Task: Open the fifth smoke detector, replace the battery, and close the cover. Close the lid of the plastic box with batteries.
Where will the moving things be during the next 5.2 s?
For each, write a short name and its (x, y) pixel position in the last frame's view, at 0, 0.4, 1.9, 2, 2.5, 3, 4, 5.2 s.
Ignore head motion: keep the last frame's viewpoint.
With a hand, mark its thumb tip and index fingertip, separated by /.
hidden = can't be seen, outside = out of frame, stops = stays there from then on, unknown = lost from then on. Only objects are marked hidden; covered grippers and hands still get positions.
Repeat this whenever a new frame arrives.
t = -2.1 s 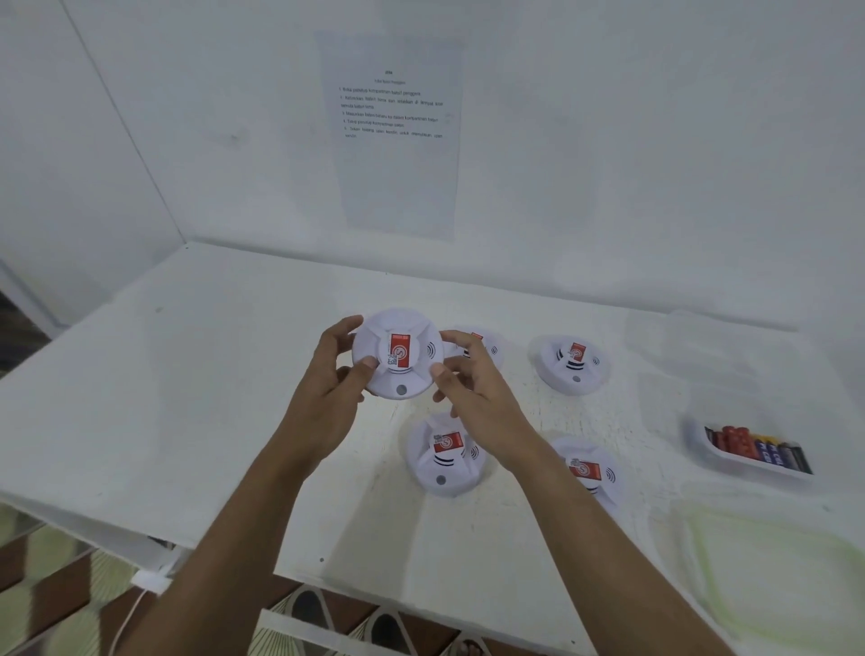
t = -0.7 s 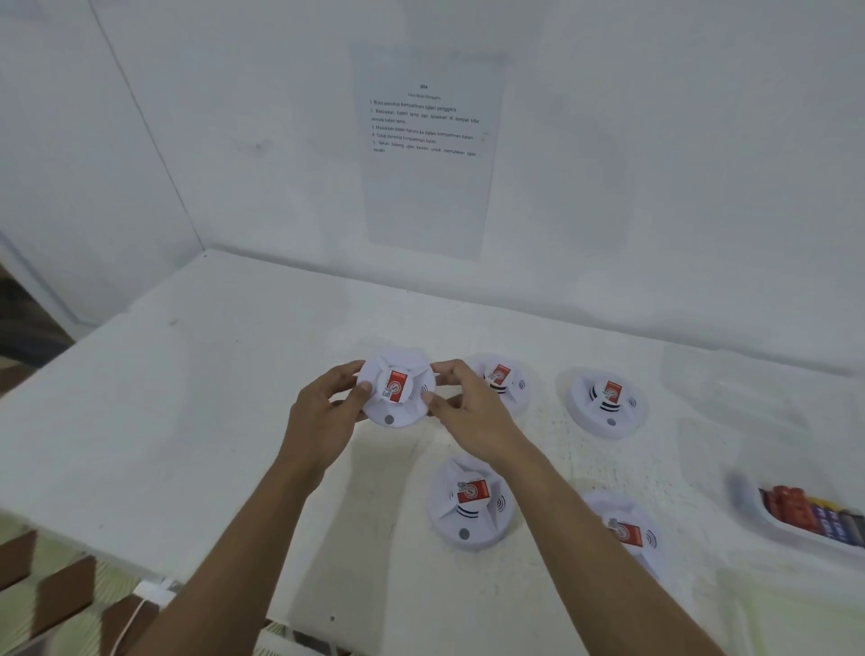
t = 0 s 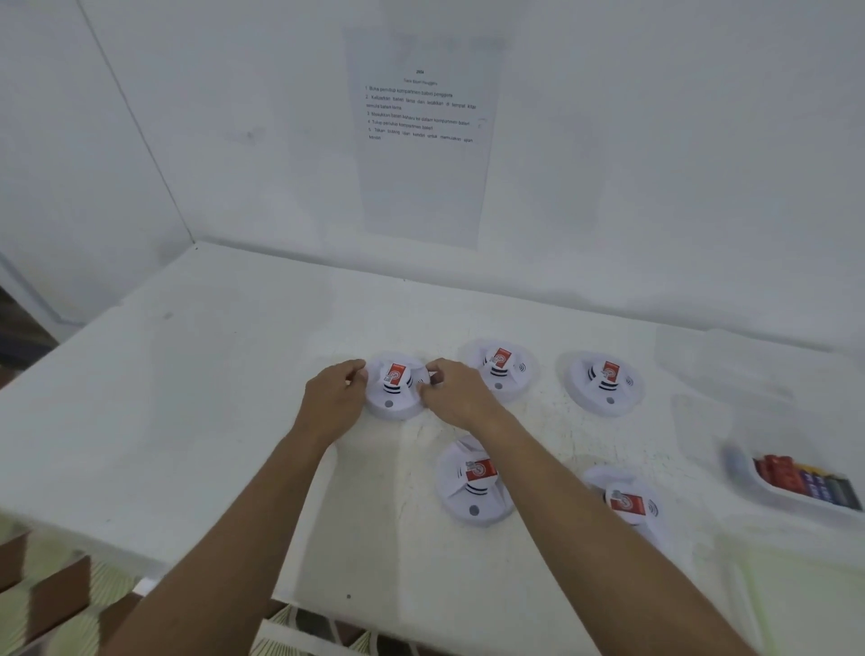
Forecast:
white smoke detector with red label: (395, 384) (421, 393) stops
clear lid with green rim: (804, 602) (804, 602) (851, 592) outside outside (802, 454) (781, 453) (787, 461)
left hand: (360, 372)/(363, 364) (427, 370)/(436, 347) (844, 593)/(802, 565) (857, 576)/(829, 573) (845, 448)/outside (787, 439)/(762, 417) (784, 439)/(738, 414) outside/(802, 415)
right hand: (423, 384)/(426, 373) (484, 391)/(478, 361) outside outside outside outside outside outside

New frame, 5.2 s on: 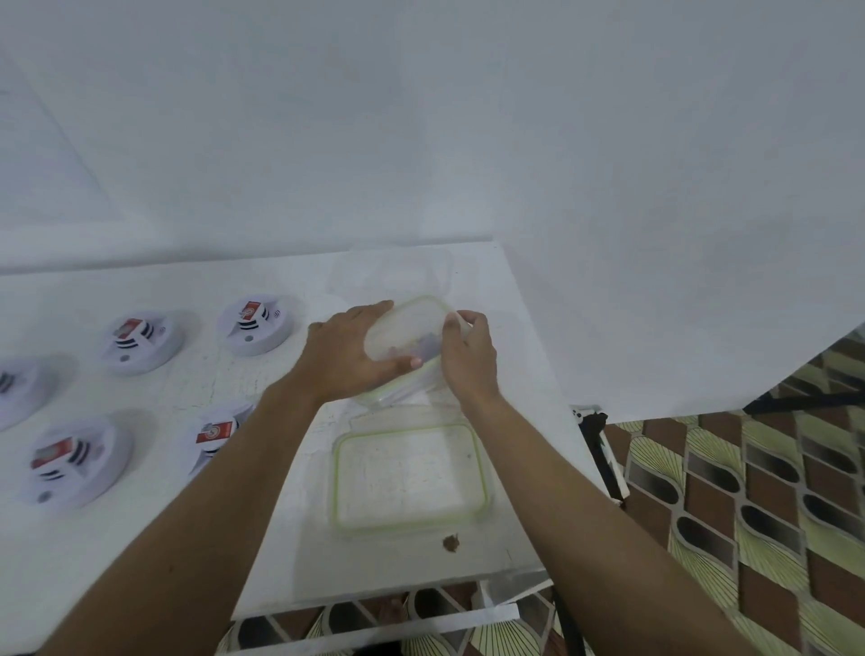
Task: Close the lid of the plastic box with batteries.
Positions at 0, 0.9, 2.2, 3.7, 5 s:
clear lid with green rim: (403, 344) (406, 345) (415, 359) (436, 350) (426, 348)
clear plastic box with batteries: (406, 360) (409, 362) (417, 371) (435, 363) (426, 363)
left hand: (418, 355)/(391, 301) (421, 345)/(387, 301) (405, 341)/(389, 301) (412, 330)/(400, 306) (420, 334)/(371, 310)
right hand: (455, 315)/(454, 314) (459, 313)/(462, 312) (435, 325)/(422, 318) (477, 312)/(474, 303) (474, 319)/(478, 313)

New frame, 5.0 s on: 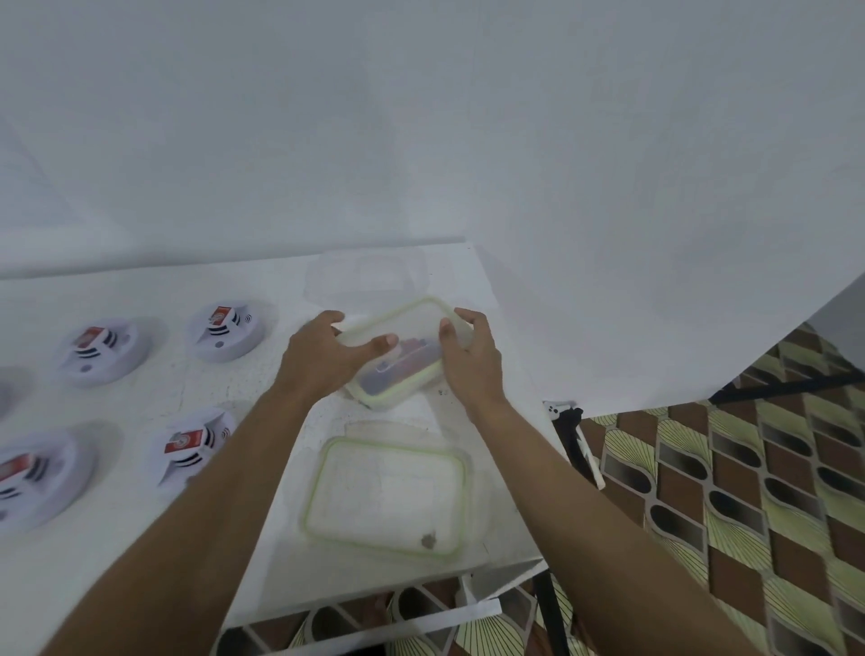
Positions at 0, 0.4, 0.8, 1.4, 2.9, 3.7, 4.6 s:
clear lid with green rim: (401, 349) (365, 351) stops
clear lid with green rim: (387, 496) (387, 496) (387, 496) (392, 500) (353, 225) (375, 269) (372, 274)
clear plastic box with batteries: (401, 364) (367, 366) stops
left hand: (394, 335)/(345, 313) (329, 334)/(292, 322) (296, 374)/(262, 358) (331, 475)/(318, 477) (286, 227)/(290, 227) (339, 260)/(313, 248) (347, 262)/(316, 233)
right hand: (447, 319)/(452, 313) (420, 350)/(435, 342) (446, 383)/(447, 369) (463, 479)/(458, 446) (427, 227)/(427, 238) (417, 254)/(435, 252) (410, 251)/(420, 246)

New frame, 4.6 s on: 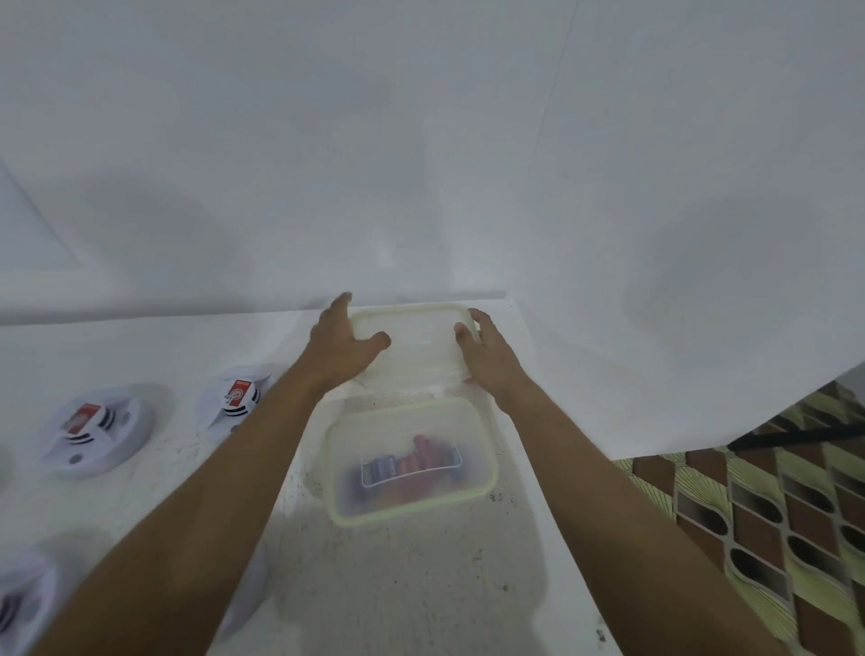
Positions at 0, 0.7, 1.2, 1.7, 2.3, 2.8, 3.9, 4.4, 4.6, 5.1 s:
clear lid with green rim: (412, 344) (401, 333) (402, 335) (395, 344) (388, 349) (384, 350) (390, 346) (388, 347) (387, 349) (392, 354)
empty clear plastic box: (412, 360) (400, 348) (401, 348) (396, 359) (387, 362) (383, 362) (391, 360) (389, 361) (388, 364) (392, 372)
left hand: (387, 332)/(350, 293) (408, 332)/(363, 293) (404, 330)/(363, 296) (382, 327)/(351, 314) (386, 325)/(355, 290) (378, 321)/(356, 289) (399, 331)/(379, 293) (398, 331)/(380, 300) (399, 335)/(380, 303) (388, 341)/(321, 327)
right hand: (457, 321)/(464, 310) (425, 311)/(442, 295) (419, 311)/(437, 298) (420, 333)/(444, 336) (408, 313)/(400, 314) (407, 314)/(398, 313) (424, 311)/(427, 304) (427, 313)/(427, 305) (429, 315)/(427, 307) (442, 338)/(444, 332)

